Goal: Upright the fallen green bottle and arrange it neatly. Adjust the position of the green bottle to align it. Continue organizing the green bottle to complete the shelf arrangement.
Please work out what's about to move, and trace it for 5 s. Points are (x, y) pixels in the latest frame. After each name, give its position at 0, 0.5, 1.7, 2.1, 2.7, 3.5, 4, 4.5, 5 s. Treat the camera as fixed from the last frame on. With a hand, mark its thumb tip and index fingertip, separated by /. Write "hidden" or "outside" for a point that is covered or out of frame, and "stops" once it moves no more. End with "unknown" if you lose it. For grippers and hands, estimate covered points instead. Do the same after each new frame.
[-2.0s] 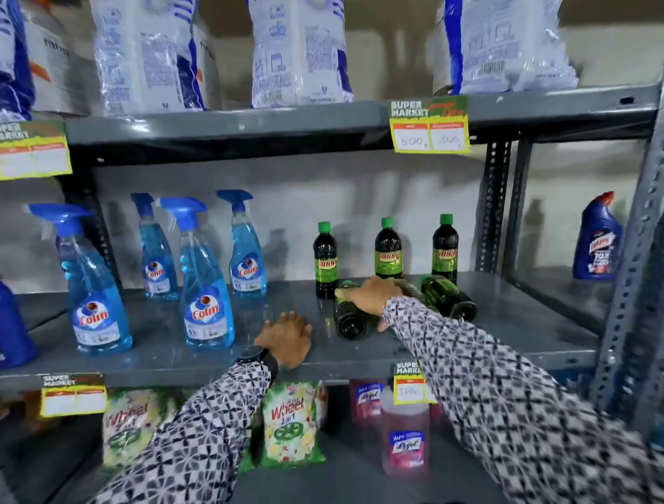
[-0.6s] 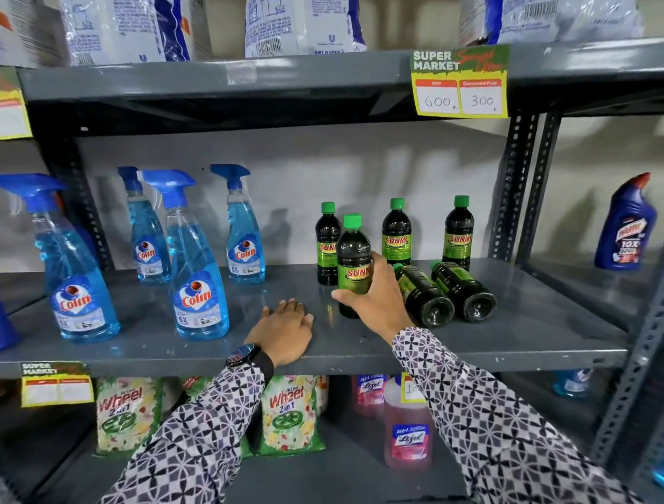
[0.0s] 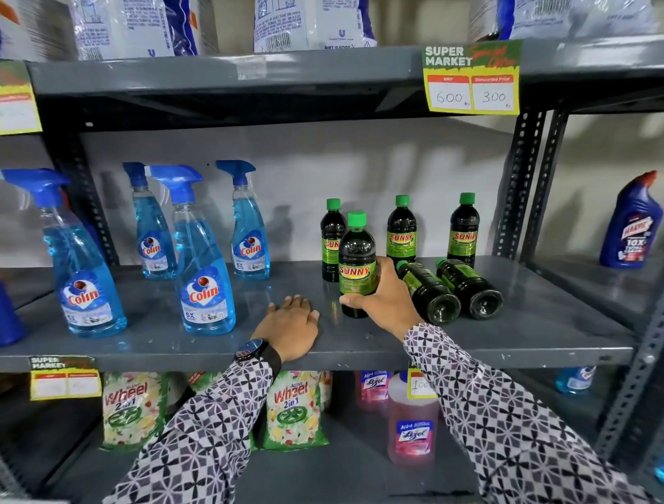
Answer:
dark Sunny bottle with green cap: (357, 267) (361, 286) stops
dark Sunny bottle with green cap: (427, 292) (427, 292) (416, 265) (418, 267) (417, 266) (415, 268) (426, 287) stops
dark Sunny bottle with green cap: (469, 288) (469, 288) (469, 288) (469, 288) (469, 288) (469, 288) (469, 288) (462, 289) (467, 254)
left hand: (313, 311)/(306, 298) (313, 314)/(306, 301) (318, 315)/(313, 308) stops
right hand: (342, 301)/(366, 263) (349, 328)/(367, 285) (396, 278)/(421, 253) (396, 291)/(424, 256) (394, 297)/(415, 255) (397, 302)/(416, 270) (411, 331)/(424, 289) (459, 274)/(474, 282) (449, 277)/(478, 265)

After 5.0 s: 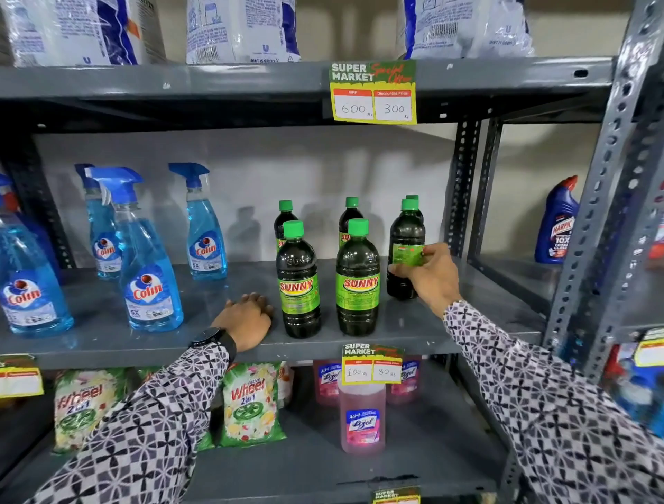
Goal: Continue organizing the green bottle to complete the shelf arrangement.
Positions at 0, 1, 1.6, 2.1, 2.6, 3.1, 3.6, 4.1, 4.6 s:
dark Sunny bottle with green cap: (298, 282) (298, 282) (298, 282) (298, 282) (282, 280) (272, 282) stops
dark Sunny bottle with green cap: (407, 251) (407, 257) (426, 277) stops
left hand: (267, 312)/(264, 302) (266, 310)/(266, 307) (265, 311)/(266, 303) (266, 309)/(270, 284) (273, 304)/(272, 272) (265, 325)/(261, 278) (325, 309)/(318, 273) (364, 319)/(354, 275) (426, 311)/(413, 277)
right hand: (385, 272)/(414, 261) (386, 289)/(414, 254) (405, 319)/(436, 279) (381, 309)/(380, 302) (287, 324)/(299, 291) (275, 326)/(290, 292) (376, 319)/(385, 283) (380, 330)/(383, 281) (446, 309)/(460, 275)

